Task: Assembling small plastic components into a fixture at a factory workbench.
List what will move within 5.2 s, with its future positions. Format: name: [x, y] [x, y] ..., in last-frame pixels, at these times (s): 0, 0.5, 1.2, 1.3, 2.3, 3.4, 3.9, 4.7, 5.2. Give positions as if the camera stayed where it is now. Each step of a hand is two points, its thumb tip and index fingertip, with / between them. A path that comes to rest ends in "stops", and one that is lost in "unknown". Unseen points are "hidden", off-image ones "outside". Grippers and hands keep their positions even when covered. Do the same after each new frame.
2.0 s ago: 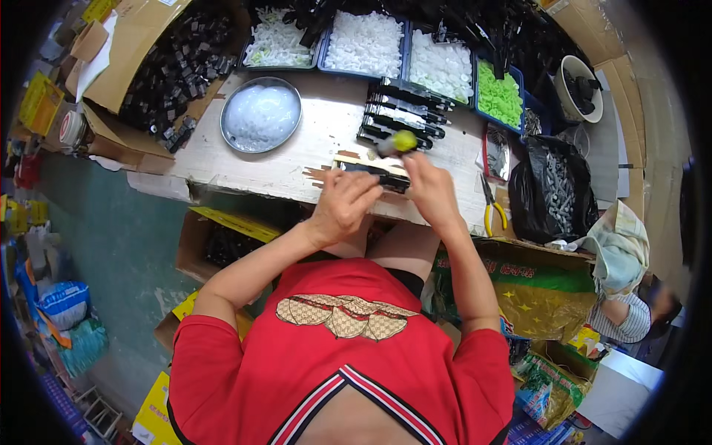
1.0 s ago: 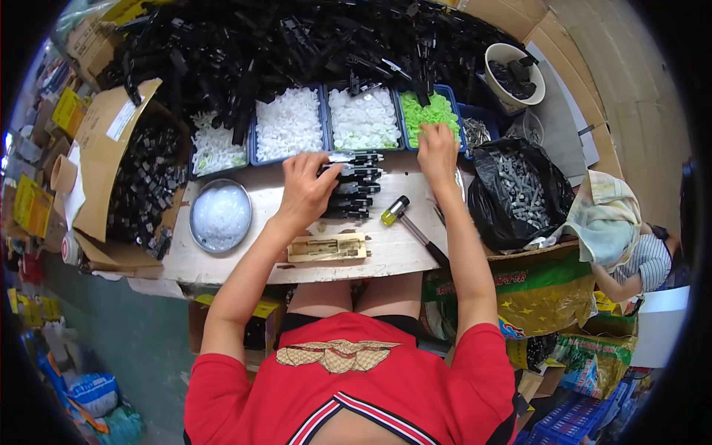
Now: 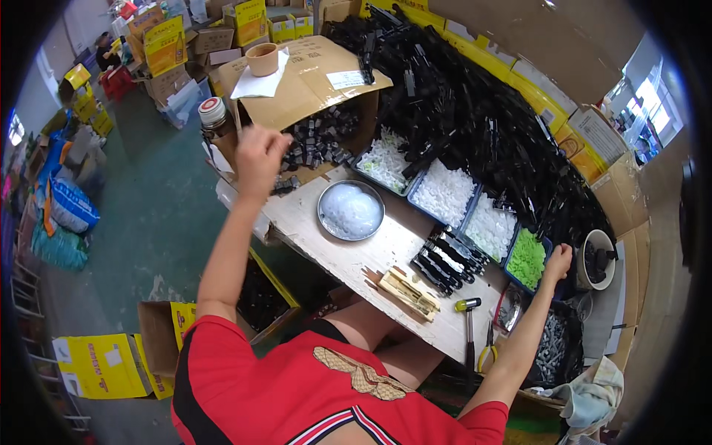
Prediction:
tan clay cup: [263, 59] [263, 59] [272, 56] [274, 54] [340, 185] outside outside outside outside
white paper napkin: [258, 80] [258, 80] [285, 70] [287, 69] [348, 221] outside outside outside outside
long black plastic housing: hidden [547, 240] [536, 248] [535, 248] [447, 334] [446, 323] stops
left hand: [286, 140]/[278, 141] [256, 96]/[248, 88] [281, 74]/[258, 40] [281, 74]/[258, 38] [310, 199]/[320, 105] outside/[453, 441] outside outside outside
right hand: [560, 246]/[563, 244] [553, 251]/[553, 250] [541, 260]/[539, 262] [541, 261]/[538, 263] [469, 335]/[468, 330] [455, 309]/[458, 300] stops

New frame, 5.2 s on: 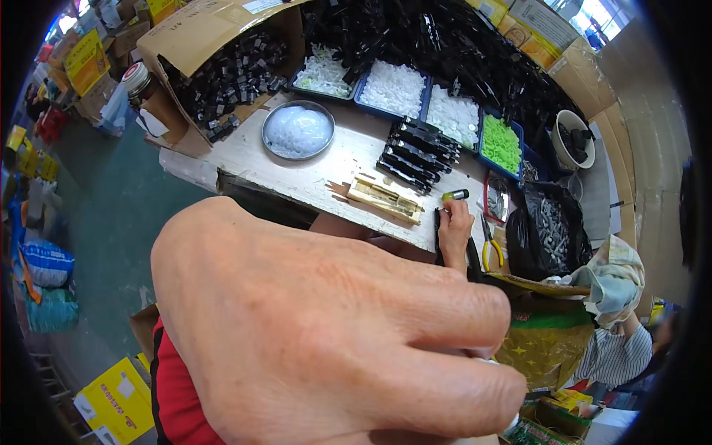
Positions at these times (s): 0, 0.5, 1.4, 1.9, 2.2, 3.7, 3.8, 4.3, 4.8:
tan clay cup: [467, 438] [259, 59] [170, 14] [179, 14] stops
white paper napkin: [510, 423] [277, 125] [180, 25] [189, 28] stops
long black plastic housing: [437, 228] [442, 236] [437, 230] [416, 211] [388, 203] [385, 207] [383, 204] stops
left hand: outside [241, 46]/outside [163, 5]/outside [346, 156]/[350, 142] [335, 162]/[337, 153] [369, 88]/[368, 87] [368, 86]/[366, 86] [363, 81]/[366, 79] [401, 96]/[404, 93]
right hand: [447, 214]/[448, 207] [448, 219]/[448, 212] [441, 212]/[442, 206] [415, 217]/[419, 203] [366, 207]/[366, 189] [366, 215]/[369, 197] [378, 221]/[380, 204] [497, 205]/[496, 198] [492, 192]/[491, 190]

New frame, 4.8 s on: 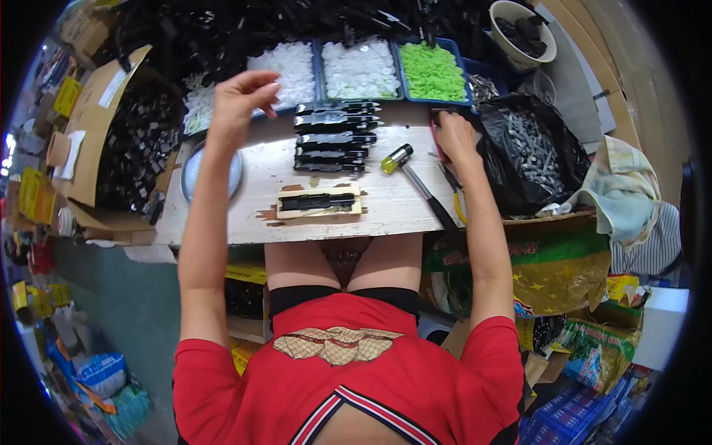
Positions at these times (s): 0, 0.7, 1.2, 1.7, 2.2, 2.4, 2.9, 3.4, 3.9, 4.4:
small white plastic gear: [275, 83] [313, 221] [306, 221] [301, 211] [303, 201] [302, 203] [309, 199] stops
left hand: [276, 87]/[279, 81] [315, 224]/[316, 201] [309, 225]/[307, 202] [303, 215]/[307, 202] [291, 197]/[293, 187] [281, 193]/[281, 185] [158, 175]/[155, 169] [166, 189]/[154, 186] [172, 195]/[162, 185] [168, 200]/[166, 192]
right hand: [444, 124]/[443, 121] [327, 210]/[325, 207] [317, 216]/[316, 211] [312, 212]/[312, 206] [314, 197]/[312, 195] [312, 197]/[310, 196] [317, 194]/[319, 194] unknown

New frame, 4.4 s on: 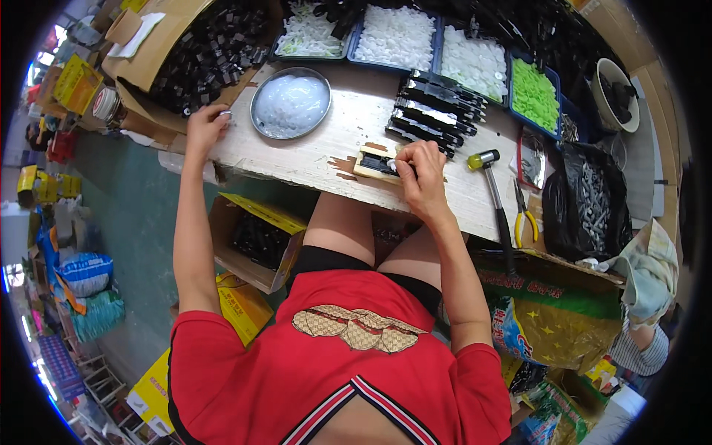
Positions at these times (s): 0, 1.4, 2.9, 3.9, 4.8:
small metal and black motor: [226, 116] [375, 161] [367, 166] stops
left hand: [229, 116]/[228, 108] [374, 158]/[373, 151] [392, 146]/[390, 133] [449, 52]/[450, 51] [415, 179]/[417, 173]
right hand: [400, 164]/[401, 163] [398, 165]/[398, 162] [531, 180]/[531, 175] [537, 170]/[535, 165] [444, 170]/[442, 165]

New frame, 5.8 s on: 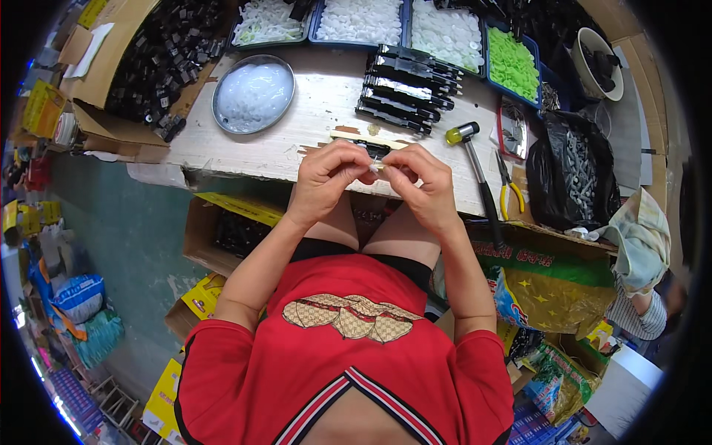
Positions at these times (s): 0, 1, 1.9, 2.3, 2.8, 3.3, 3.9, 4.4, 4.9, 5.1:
small white plastic gear: [376, 167] [365, 152] hidden hidden hidden hidden hidden hidden hidden hidden
small white plastic gear: hidden hidden hidden hidden [485, 97] [410, 156] [460, 39] hidden hidden hidden
thin metal axle pin: hidden hidden hidden hidden hidden [420, 152] [458, 165] [471, 173] stops
left hand: [366, 168]/[369, 166] [363, 162]/[368, 142] [462, 92]/[469, 79] [484, 61]/[485, 62] [487, 87]/[488, 91] [404, 154]/[413, 147] [455, 46]/[463, 42] [489, 72]/[490, 73] [489, 71]/[489, 69] [505, 78]/[502, 75]
right hand: [388, 170]/[387, 160] [381, 158]/[378, 153] [466, 165]/[467, 159] [475, 171]/[476, 166] [479, 163]/[477, 159] [431, 154]/[427, 151] [464, 167]/[463, 164] [476, 173]/[475, 170] stops

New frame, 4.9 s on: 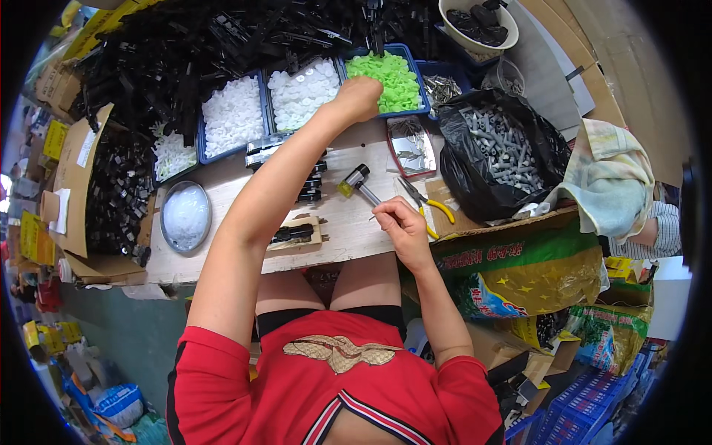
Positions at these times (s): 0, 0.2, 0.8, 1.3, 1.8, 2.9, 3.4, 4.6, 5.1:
small green plastic gear: hidden [368, 104] [311, 246] [302, 249] [295, 242] [296, 224] [297, 224] [304, 224] [304, 224]
thin metal axle pin: [373, 217] [370, 215] [306, 238] [287, 252] [281, 249] hidden hidden hidden hidden
left hand: [369, 101]/[370, 99] [370, 107]/[367, 105] [295, 255]/[305, 243] [280, 261]/[288, 252] [275, 253]/[280, 244] [282, 238]/[279, 234] [282, 236]/[281, 231] [190, 156]/[191, 150] [184, 148]/[183, 143]
right hand: [378, 214]/[376, 213] [376, 213]/[373, 212] [311, 235]/[309, 231] [290, 250]/[286, 249] [290, 254]/[284, 248] [296, 229]/[294, 229] [302, 225]/[296, 222] [521, 174]/[522, 162] [528, 160]/[532, 158]

